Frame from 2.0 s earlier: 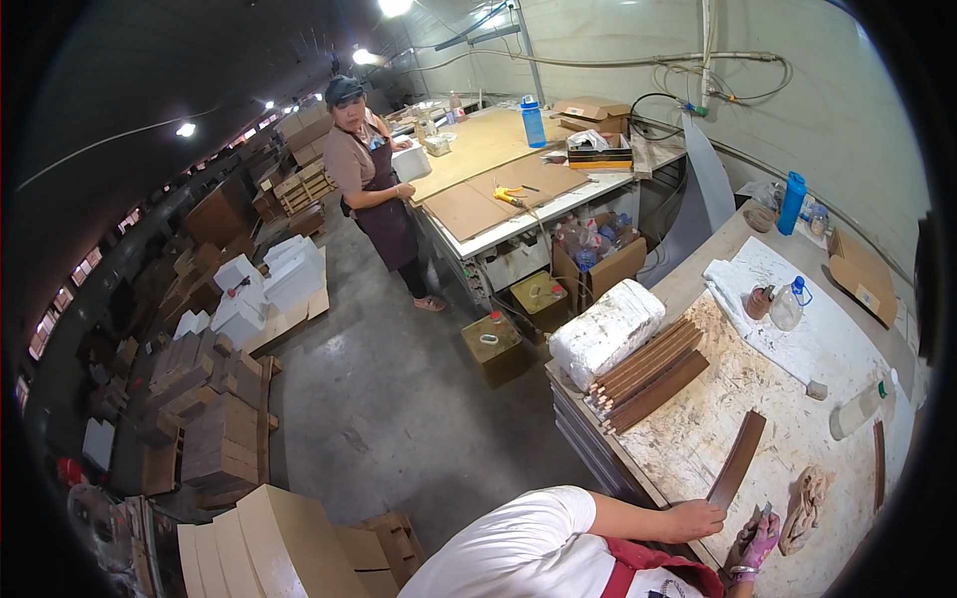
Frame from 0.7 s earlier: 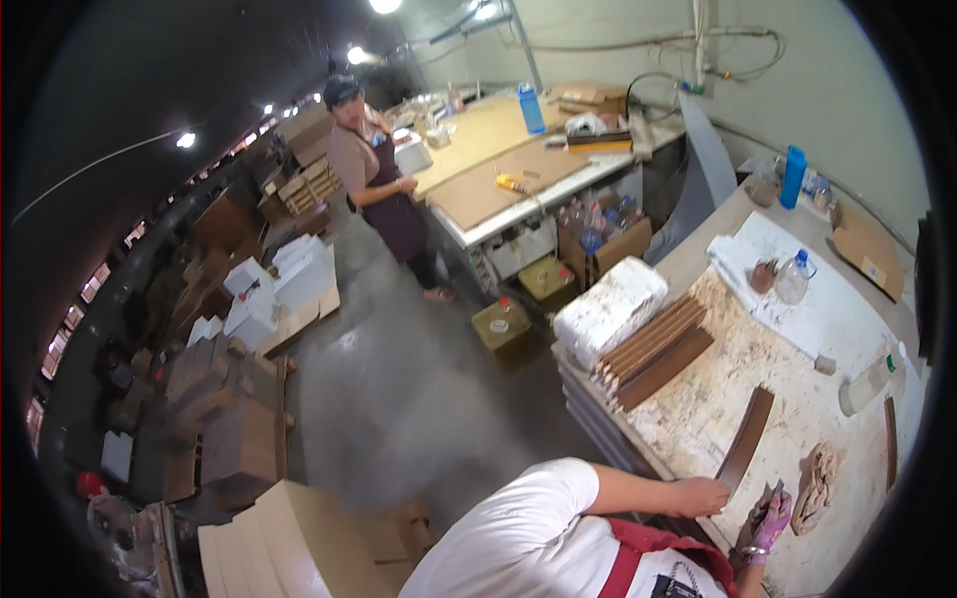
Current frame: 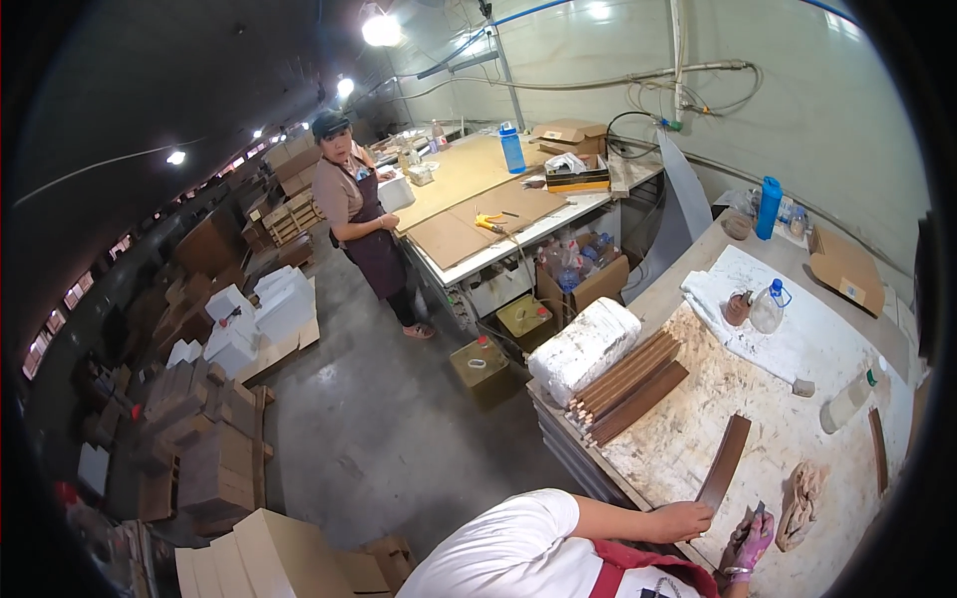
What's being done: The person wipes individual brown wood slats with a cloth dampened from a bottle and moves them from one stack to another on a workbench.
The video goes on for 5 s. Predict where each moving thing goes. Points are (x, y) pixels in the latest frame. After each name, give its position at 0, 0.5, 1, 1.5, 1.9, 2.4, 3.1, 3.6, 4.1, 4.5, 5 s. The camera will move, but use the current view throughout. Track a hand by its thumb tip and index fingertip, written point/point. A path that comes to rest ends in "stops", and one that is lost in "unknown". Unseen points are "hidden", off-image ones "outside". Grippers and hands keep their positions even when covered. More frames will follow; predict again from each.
dark metal scraper blade: (758, 513) (760, 511) (759, 510) (758, 508) (757, 513) (748, 510) (754, 510) (758, 511) (746, 508) (728, 531) (719, 522)
left hand: (695, 537)/(699, 527) (693, 535)/(695, 528) (692, 535)/(695, 527) (691, 534)/(694, 527) (691, 539)/(692, 531) (684, 532)/(687, 525) (687, 535)/(691, 529) (687, 539)/(691, 531) (675, 524)/(688, 522) (714, 492)/(724, 481) (724, 495)/(735, 481)
right hand: (760, 514)/(758, 517) (760, 513)/(757, 517) (760, 513)/(757, 517) (758, 510)/(755, 515) (757, 517)/(753, 520) (752, 510)/(749, 514) (756, 512)/(753, 514) (758, 513)/(756, 515) (748, 516)/(743, 514) (729, 537)/(724, 530) (727, 527)/(722, 514)

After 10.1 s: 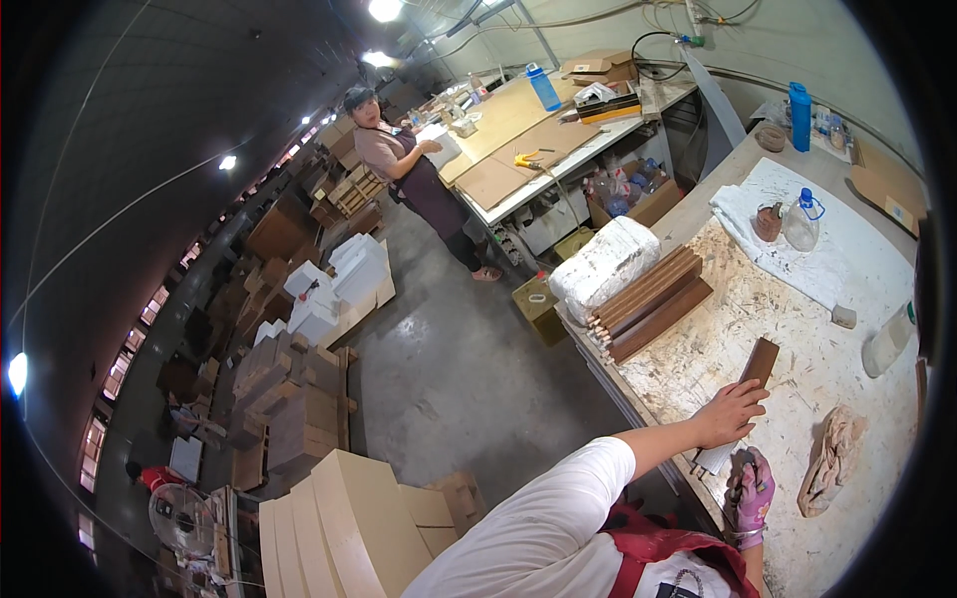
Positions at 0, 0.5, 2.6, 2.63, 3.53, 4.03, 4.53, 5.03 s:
brown wood slat: (742, 404) hidden (737, 407) (736, 406) (779, 368) (760, 406) (744, 436) (743, 434)
dark metal scraper blade: (745, 457) (745, 459) (756, 478) (757, 481) (801, 403) (824, 494) (774, 517) (773, 500)
right hand: (750, 465)/(749, 450) (749, 466)/(750, 452) (756, 485)/(754, 472) (758, 490)/(757, 476) (799, 415)/(802, 406) (824, 502)/(817, 501) (773, 524)/(771, 524) (771, 506)/(776, 496)

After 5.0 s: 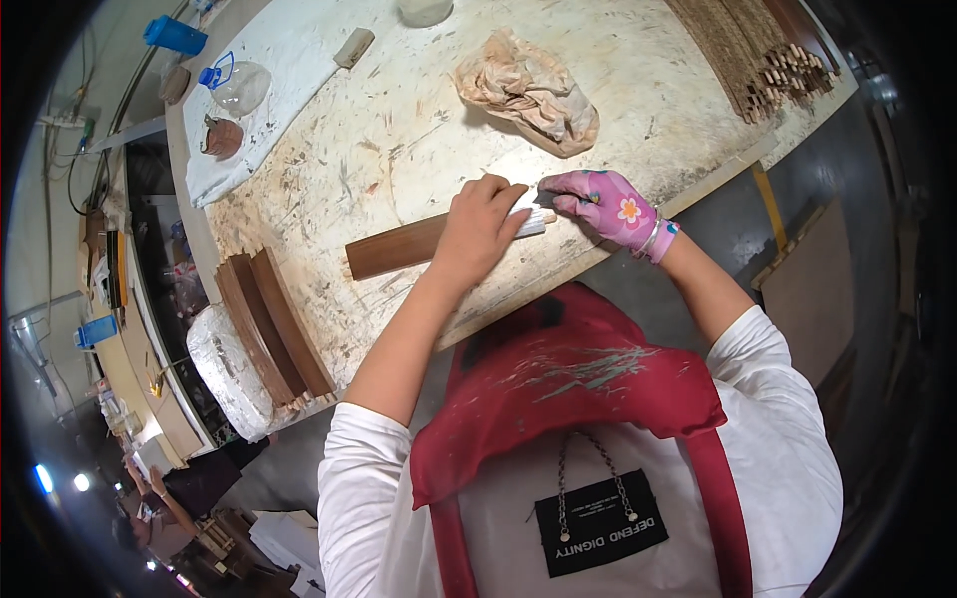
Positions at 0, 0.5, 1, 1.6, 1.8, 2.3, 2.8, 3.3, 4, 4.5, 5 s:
brown wood slat: (443, 238) (441, 230) (441, 229) (441, 227) (442, 227) (438, 229) (445, 224) (442, 216) (419, 247) (447, 256) (452, 251)
dark metal scraper blade: (550, 197) (549, 201) (547, 200) (545, 196) (547, 196) (537, 197) (561, 160) (552, 153) (476, 181) (483, 171) (487, 165)
left hand: (526, 219)/(519, 190) (511, 202)/(516, 193) (511, 203)/(518, 193) (509, 198)/(517, 180) (511, 198)/(517, 179) (510, 199)/(518, 178) (517, 194)/(525, 176) (412, 224)/(395, 201) (355, 274)/(360, 273) (359, 314)/(361, 306) (375, 320)/(371, 316)
right hand: (558, 203)/(547, 188) (563, 205)/(546, 194) (562, 202)/(547, 193) (561, 196)/(544, 188) (565, 199)/(547, 190) (554, 203)/(540, 189) (571, 165)/(561, 152) (561, 164)/(550, 145) (489, 187)/(477, 166) (490, 177)/(488, 160) (492, 171)/(492, 151)

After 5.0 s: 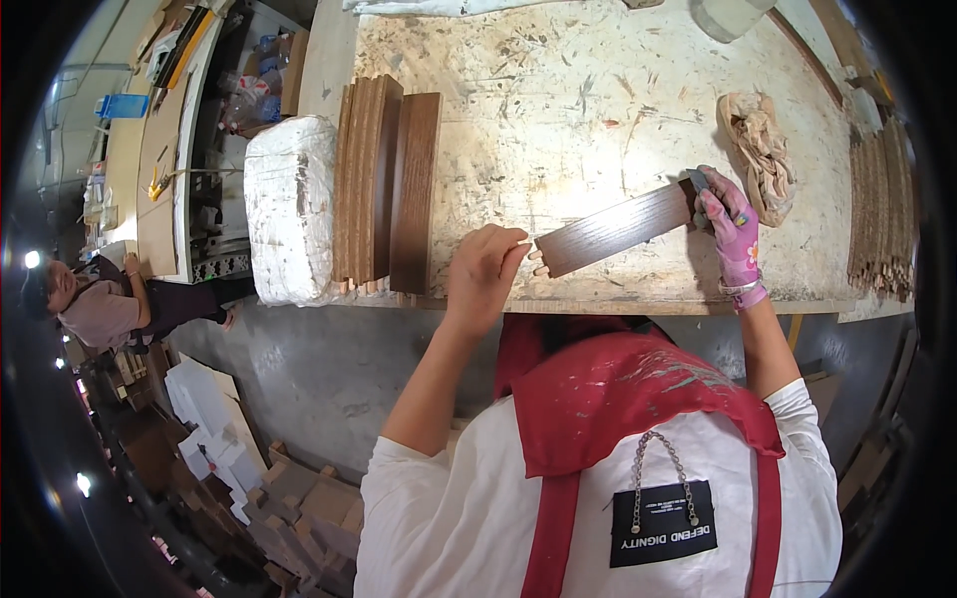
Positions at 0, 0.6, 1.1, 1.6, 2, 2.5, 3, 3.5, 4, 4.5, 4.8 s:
brown wood slat: (618, 227) (620, 217) (627, 203) (612, 189) (603, 174) (619, 192) (602, 187) (605, 186) (603, 181) (576, 208) (554, 194)
dark metal scraper blade: (698, 181) (685, 155) (636, 197) (621, 169) (618, 155) (658, 187) (642, 269) (628, 283) (629, 277) (686, 236) (680, 203)
left hand: (520, 248)/(519, 242) (550, 253)/(541, 252) (544, 245)/(539, 246) (577, 268)/(561, 265) (610, 264)/(594, 257) (614, 278)/(607, 275) (653, 193)/(658, 164) (653, 202)/(661, 174) (647, 195)/(658, 169) (604, 226)/(628, 180) (575, 194)/(533, 130)
right hand: (707, 191)/(702, 172) (692, 169)/(688, 142) (641, 207)/(632, 183) (629, 180)/(616, 161) (625, 159)/(610, 143) (668, 194)/(656, 174) (659, 283)/(644, 255) (649, 296)/(627, 279) (649, 284)/(631, 270) (702, 254)/(689, 224) (701, 221)/(688, 191)

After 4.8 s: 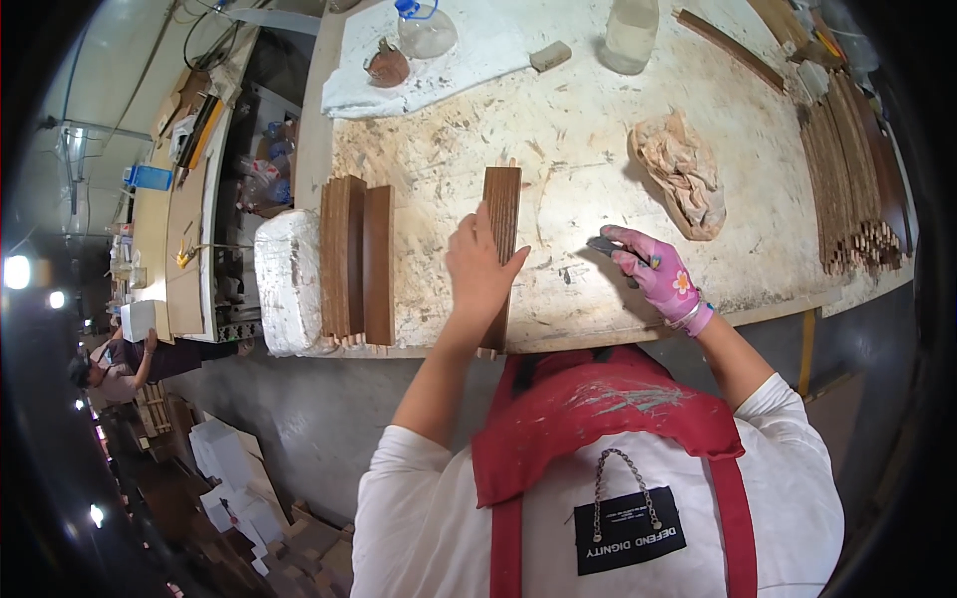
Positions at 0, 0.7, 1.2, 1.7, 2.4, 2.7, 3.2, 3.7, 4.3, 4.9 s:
brown wood slat: (496, 257) (407, 237) (422, 243) (389, 253) (491, 210) (530, 193) (605, 203) (621, 126) (626, 129) (606, 121)
dark metal scraper blade: (603, 245) (605, 186) (612, 197) (645, 200) (739, 173) (730, 184) stops
small white cotton swab: hidden hidden hidden hidden hidden (626, 218) (465, 163) (467, 119) (469, 76) (466, 116)
left hand: (516, 255)/(471, 207) (341, 227)/(419, 189) (347, 214)/(418, 188) (303, 231)/(343, 200) (444, 143)/(457, 135) (530, 129)/(489, 119) (475, 164)/(476, 154) (447, 68)/(440, 73) (472, 62)/(471, 64) (469, 104)/(461, 105)
right hand: (622, 257)/(611, 232) (620, 188)/(616, 194) (621, 201)/(625, 204) (659, 210)/(655, 206) (735, 172)/(734, 153) (625, 232)/(606, 193) (576, 256)/(570, 245) (577, 134)/(574, 132) (597, 128)/(582, 130) (569, 131)/(557, 133)

